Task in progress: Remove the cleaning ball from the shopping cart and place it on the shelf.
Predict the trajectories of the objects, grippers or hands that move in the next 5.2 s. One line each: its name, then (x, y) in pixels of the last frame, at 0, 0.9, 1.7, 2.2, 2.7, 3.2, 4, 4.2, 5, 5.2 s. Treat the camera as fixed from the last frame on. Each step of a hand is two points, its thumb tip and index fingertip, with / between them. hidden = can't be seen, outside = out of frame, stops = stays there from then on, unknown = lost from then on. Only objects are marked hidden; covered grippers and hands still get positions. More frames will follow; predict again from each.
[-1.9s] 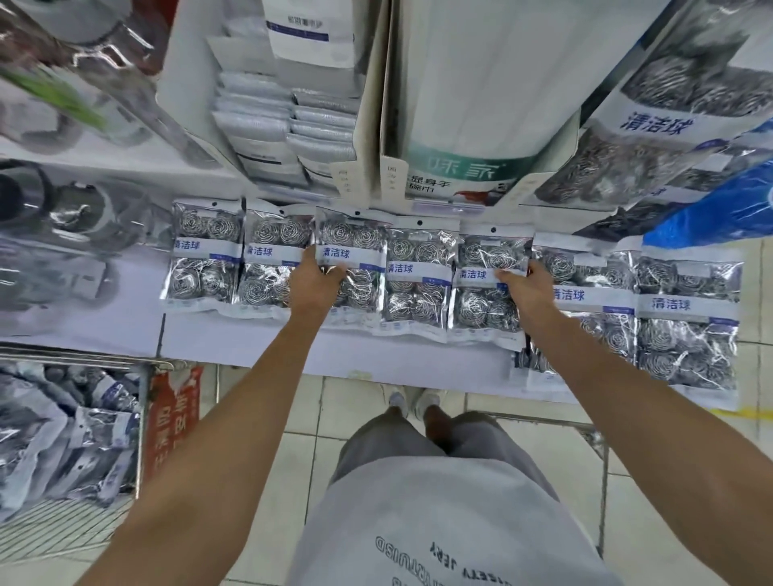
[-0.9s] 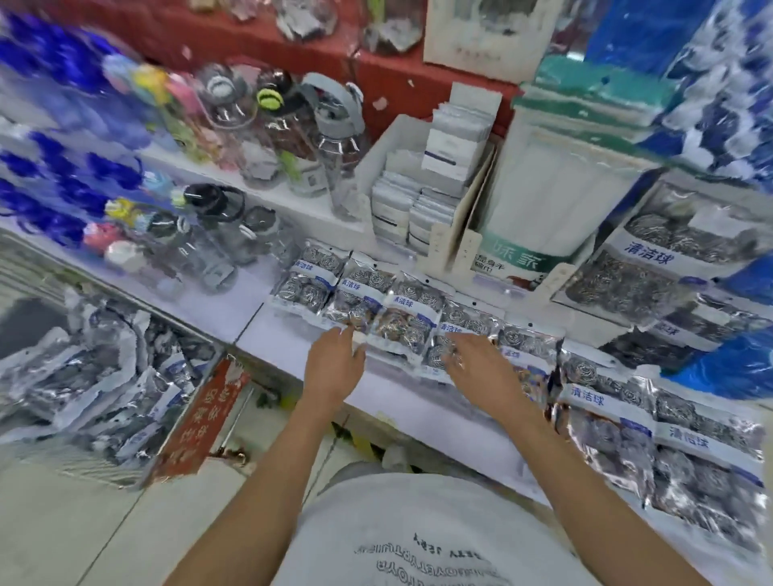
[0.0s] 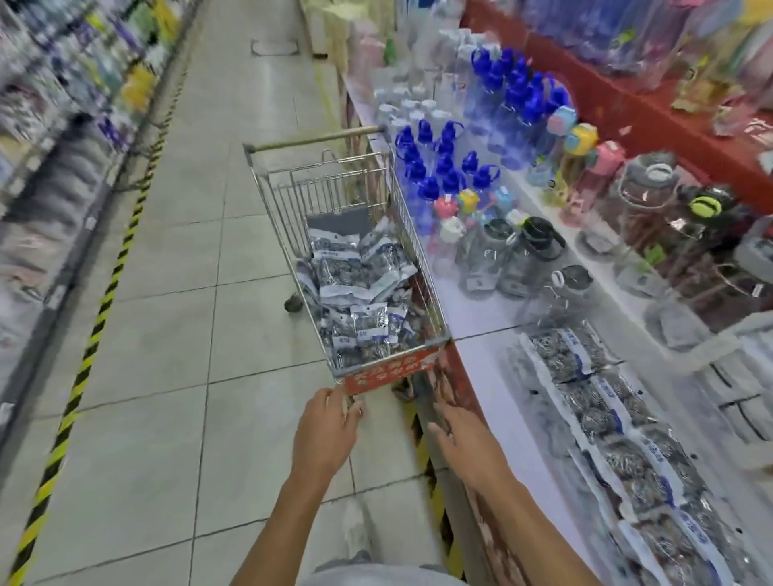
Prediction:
small pack of steel scourers: (371, 326) (371, 326) (345, 330) (350, 302) (372, 280) (442, 319) (533, 360) (551, 350) (567, 348) (565, 350)
small pack of steel scourers: hidden (387, 287) (365, 321) (381, 296) (429, 304) (498, 390) (595, 450) (603, 425) (608, 405) (604, 405)
left hand: (356, 401)/(343, 390) (347, 318)/(340, 320) (347, 338)/(343, 339) (342, 301)/(336, 297) (365, 267)/(364, 274) (447, 303)/(442, 305) (533, 370)/(536, 355) (548, 355)/(554, 347) (567, 341)/(567, 321) (565, 341)/(566, 327)
right hand: (432, 420)/(437, 402) (382, 305)/(388, 310) (364, 321)/(376, 324) (383, 289)/(392, 291) (448, 292)/(453, 301) (517, 384)/(520, 403) (603, 453)/(606, 461) (615, 425)/(621, 435) (628, 395)/(640, 420) (627, 399)/(643, 422)

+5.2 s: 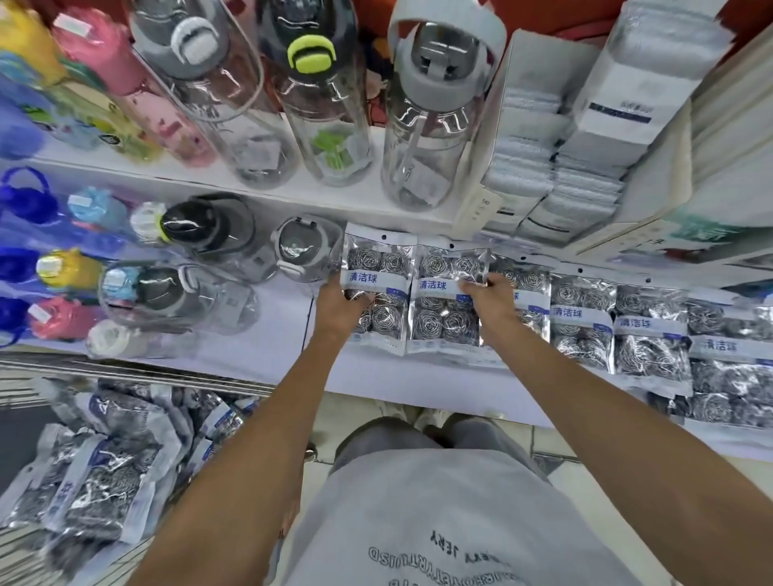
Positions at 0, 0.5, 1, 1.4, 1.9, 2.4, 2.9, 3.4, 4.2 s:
small pack of steel scourers: (191, 514) (191, 514) (191, 514) (191, 514) (191, 514) (191, 514) (192, 508) (205, 517) outside
small pack of steel scourers: hidden hidden hidden hidden (230, 420) (230, 420) (225, 421) (226, 431) (259, 472)
left hand: (372, 298)/(354, 276) (367, 307)/(345, 278) (316, 459)/(295, 453) outside/(219, 580) (186, 584)/(177, 577) (188, 521)/(178, 533) (205, 503)/(191, 517) (209, 517)/(196, 526) (166, 585)/(162, 568)
right hand: (460, 282)/(482, 277) (467, 306)/(475, 299) (400, 409)/(390, 372) (321, 507)/(308, 476) (193, 515)/(208, 483) (199, 446)/(211, 427) (209, 433)/(224, 410) (218, 436)/(215, 418) (269, 467)/(282, 455)

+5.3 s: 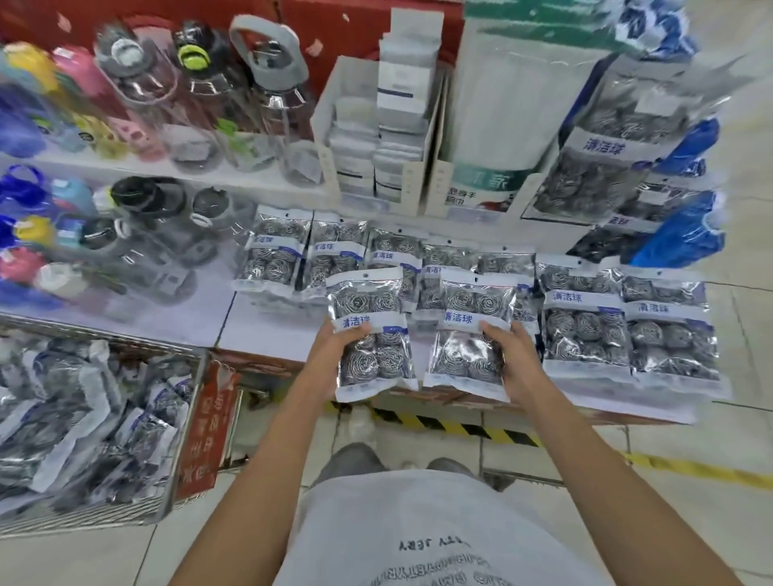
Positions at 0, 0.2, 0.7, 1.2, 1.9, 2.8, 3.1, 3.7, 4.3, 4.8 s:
small pack of steel scourers: (370, 331) (385, 307) (395, 267) (399, 263) (394, 260) stops
small pack of steel scourers: (472, 330) (477, 311) (461, 284) (453, 278) (451, 272) (455, 264) stops
left hand: (376, 328)/(359, 320) (394, 300)/(366, 293) (402, 261)/(365, 251) (395, 260)/(368, 240) (383, 266)/(369, 262) (224, 438)/(209, 441) (139, 512)/(132, 510) (69, 482)/(70, 489) (115, 447)/(122, 455) (126, 430)/(123, 447)
right hand: (477, 322)/(503, 315) (480, 297)/(506, 298) (460, 269)/(485, 274) (452, 260)/(477, 264) (457, 271)/(470, 268) (303, 373)/(294, 354) (230, 424)/(226, 406) (88, 415)/(105, 398) (126, 402)/(150, 382) (141, 405)/(162, 389)

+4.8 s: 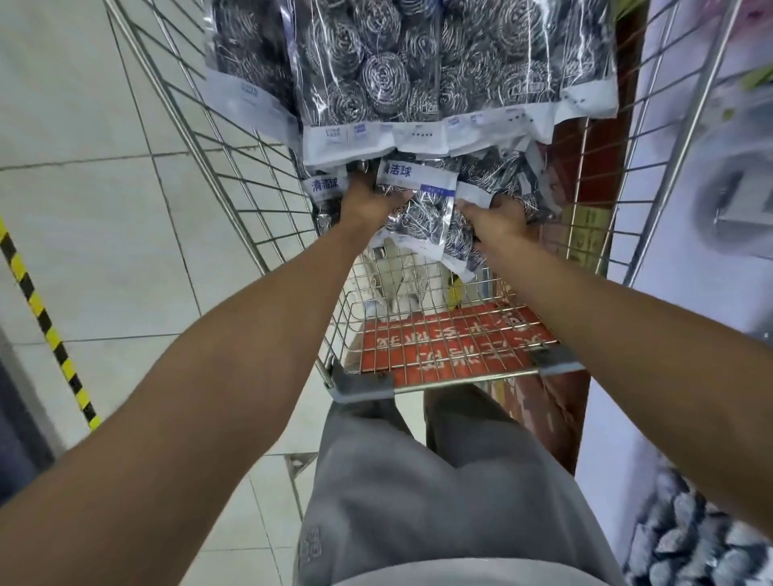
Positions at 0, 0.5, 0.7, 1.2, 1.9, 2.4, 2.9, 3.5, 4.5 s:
small pack of steel scourers: (417, 203) (405, 244) (401, 257) (442, 434) outside outside outside outside outside
small pack of steel scourers: (466, 224) (497, 246) (524, 274) (618, 578) outside outside outside outside outside
left hand: (413, 196)/(383, 183) (419, 272)/(390, 258) (405, 313)/(396, 280) (420, 558)/(428, 427) outside outside outside outside outside
right hand: (456, 200)/(481, 204) (487, 265)/(503, 244) (524, 306)/(537, 282) outside/(643, 525) outside outside outside outside outside

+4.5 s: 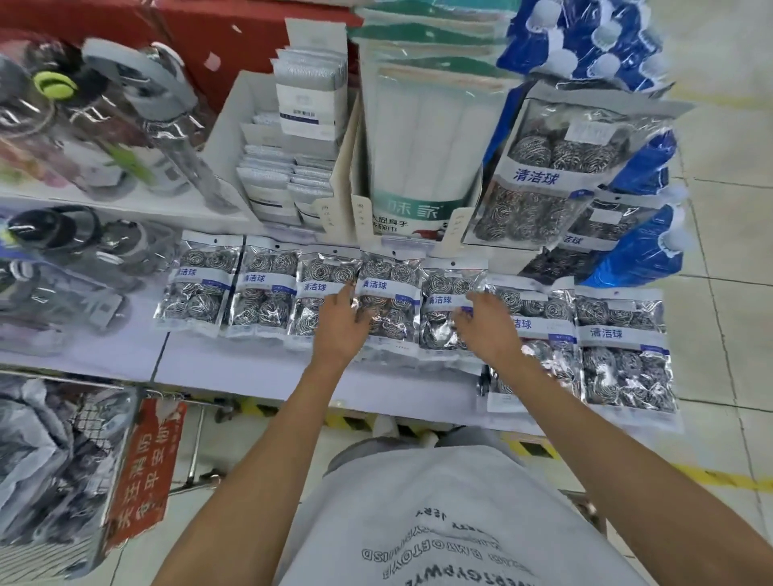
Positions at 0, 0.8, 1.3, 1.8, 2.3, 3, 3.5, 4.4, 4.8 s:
large pack of steel scourers: outside outside outside outside outside outside outside outside (11, 553)
large pack of steel scourers: outside outside outside outside outside outside outside outside (171, 493)
left hand: (371, 312)/(354, 296) (184, 577)/(161, 566) outside outside outside outside outside outside outside
right hand: (454, 311)/(466, 303) (264, 509)/(268, 468) (98, 577)/(95, 538) outside/(1, 490) outside outside outside outside/(30, 417) (165, 526)/(194, 502)

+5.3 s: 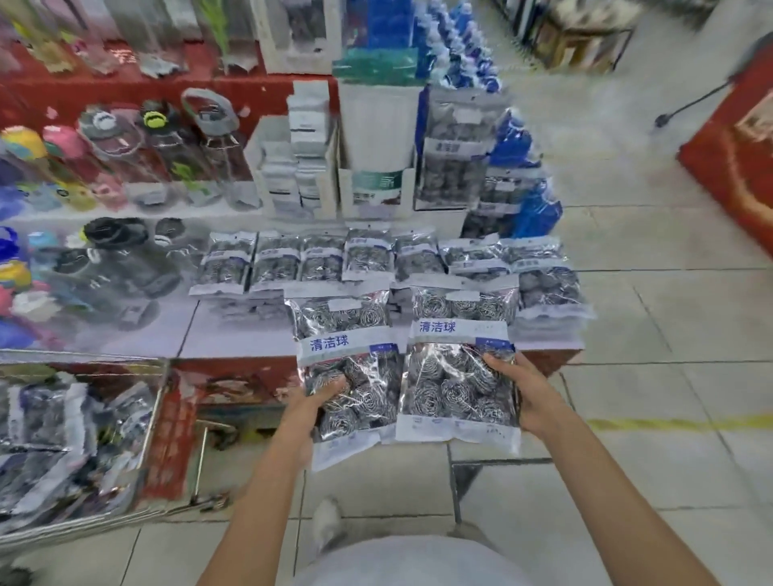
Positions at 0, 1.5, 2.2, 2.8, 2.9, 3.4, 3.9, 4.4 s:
large pack of steel scourers: (347, 365) (475, 287) (465, 295) (470, 290) (473, 284) (467, 263) (467, 263) hidden
large pack of steel scourers: (460, 356) (564, 254) (552, 254) (559, 248) (562, 241) (579, 224) hidden hidden
left hand: (349, 377)/(329, 373) (500, 253)/(465, 278) (479, 266)/(447, 273) (485, 272)/(463, 277) (492, 268)/(475, 274) (453, 302)/(439, 308) (368, 412)/(344, 429) (223, 432)/(204, 450)
right hand: (479, 361)/(488, 350) (576, 253)/(577, 259) (559, 258)/(566, 259) (572, 262)/(574, 257) (566, 257)/(563, 252) (484, 265)/(464, 254) (383, 336)/(355, 329) (256, 365)/(247, 362)

